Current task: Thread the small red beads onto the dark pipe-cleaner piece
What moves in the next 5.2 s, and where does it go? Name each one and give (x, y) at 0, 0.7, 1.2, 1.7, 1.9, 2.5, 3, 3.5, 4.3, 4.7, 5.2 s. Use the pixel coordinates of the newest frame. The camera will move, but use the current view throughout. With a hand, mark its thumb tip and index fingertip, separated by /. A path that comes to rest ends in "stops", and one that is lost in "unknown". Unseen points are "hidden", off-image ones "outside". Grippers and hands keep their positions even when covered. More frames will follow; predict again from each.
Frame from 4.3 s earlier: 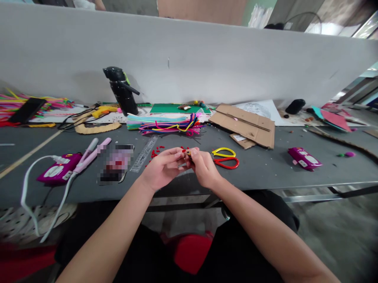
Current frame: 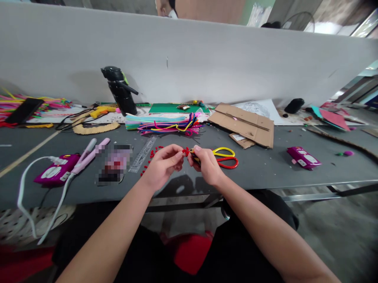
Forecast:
left hand: (183, 154)/(182, 157) (181, 155)/(183, 160) (182, 157)/(182, 162) (182, 158)/(182, 162) stops
right hand: (194, 145)/(193, 166) (195, 150)/(196, 166) (193, 153)/(195, 167) (193, 154)/(195, 167) (193, 154)/(194, 167) (193, 154)/(194, 167) (193, 155)/(194, 168) stops

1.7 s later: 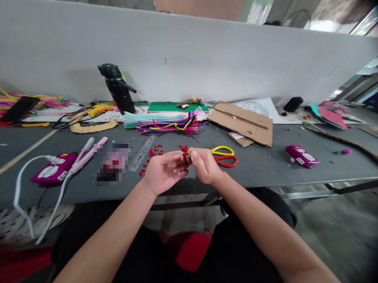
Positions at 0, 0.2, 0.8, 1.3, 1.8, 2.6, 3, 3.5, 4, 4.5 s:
dark lighter with yellow emblem: (189, 157) (189, 157) (189, 157) (190, 158) (190, 157) (189, 158) (189, 158) (189, 159) (199, 155) (198, 158)
left hand: (180, 156)/(180, 161) (180, 156)/(181, 162) (181, 157)/(181, 162) (181, 157)/(182, 163) (180, 158)/(182, 163) (181, 158)/(181, 163) (181, 157)/(181, 162) (181, 158)/(181, 164) (180, 158)/(181, 157) (176, 158)/(183, 152)
right hand: (192, 153)/(194, 166) (191, 152)/(193, 166) (191, 153)/(193, 166) (191, 154)/(193, 167) (192, 154)/(193, 167) (191, 155)/(195, 167) (191, 155)/(194, 167) (190, 156)/(195, 167) (194, 143)/(198, 163) (191, 145)/(196, 162)

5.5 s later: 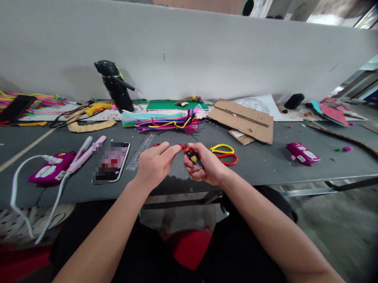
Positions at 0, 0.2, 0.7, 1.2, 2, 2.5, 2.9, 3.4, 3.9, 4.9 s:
dark lighter with yellow emblem: (195, 159) (195, 159) (194, 159) (195, 159) (195, 160) (195, 158) (197, 156) (204, 147) (202, 149) (208, 145)
small red craft piece: (182, 147) (183, 147) (183, 147) (183, 148) (183, 148) (182, 148) (179, 145) (164, 160) (164, 163) hidden
left hand: (173, 152)/(180, 149) (174, 152)/(180, 149) (173, 152)/(179, 149) (174, 152)/(179, 149) (174, 152)/(179, 149) (174, 152)/(179, 149) (175, 148)/(175, 149) (161, 162)/(161, 163) (161, 165)/(161, 166) (168, 151)/(170, 151)
right hand: (189, 146)/(193, 163) (189, 148)/(193, 163) (188, 146)/(193, 163) (189, 149)/(193, 162) (188, 149)/(193, 162) (189, 145)/(193, 162) (192, 135)/(194, 160) (201, 128)/(200, 153) (199, 130)/(198, 155) (205, 125)/(204, 150)

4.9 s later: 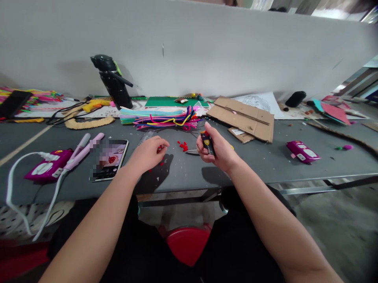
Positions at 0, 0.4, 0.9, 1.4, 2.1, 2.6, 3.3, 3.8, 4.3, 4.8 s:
dark lighter with yellow emblem: (207, 143) (208, 141) (208, 141) (203, 139) (198, 141) (198, 143) (197, 143) (196, 143) (195, 149) (190, 151)
left hand: (166, 149)/(168, 148) (177, 146)/(180, 144) (179, 145)/(180, 148) (183, 139)/(181, 143) (184, 144)/(182, 150) (183, 146)/(183, 149) (179, 151)/(181, 146) (176, 149)/(180, 148) (174, 145)/(178, 145) (175, 144)/(178, 147)
right hand: (204, 122)/(203, 148) (205, 122)/(203, 147) (205, 122)/(203, 146) (188, 143)/(190, 139) (183, 148)/(187, 145) (184, 146)/(185, 149) (186, 143)/(187, 147) (185, 144)/(186, 148) (191, 135)/(189, 153) (186, 136)/(182, 156)

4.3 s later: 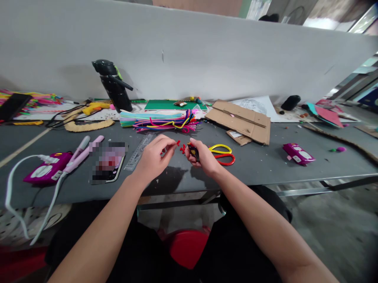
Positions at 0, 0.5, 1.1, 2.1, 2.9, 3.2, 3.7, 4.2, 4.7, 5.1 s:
left hand: (174, 147)/(177, 148) (174, 147)/(177, 150) (175, 148)/(178, 150) (177, 148)/(178, 150) (182, 149)/(180, 150) (183, 149)/(181, 151) (184, 150)/(181, 151) (182, 149)/(179, 149) (178, 149)/(180, 151) (182, 149)/(184, 155)

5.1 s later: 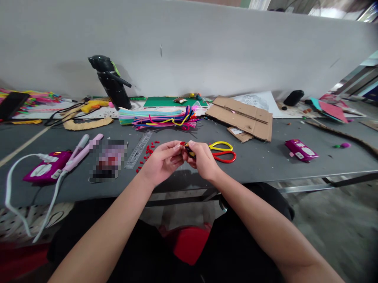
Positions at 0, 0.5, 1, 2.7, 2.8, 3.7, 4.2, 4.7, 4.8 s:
dark lighter with yellow emblem: (191, 152) (191, 151) (191, 152) (202, 142) (202, 143) (186, 154) stops
small red craft piece: (182, 144) (182, 144) (181, 143) (167, 156) (169, 156) hidden hidden hidden hidden
left hand: (182, 147)/(184, 152) (182, 147)/(184, 152) (180, 145)/(181, 151) (165, 158)/(162, 162) (168, 156)/(166, 159) (175, 147)/(176, 145) stops
right hand: (188, 141)/(186, 159) (188, 139)/(187, 159) (188, 138)/(186, 160) (204, 123)/(195, 149) (201, 125)/(194, 149) (185, 145)/(182, 158) stops

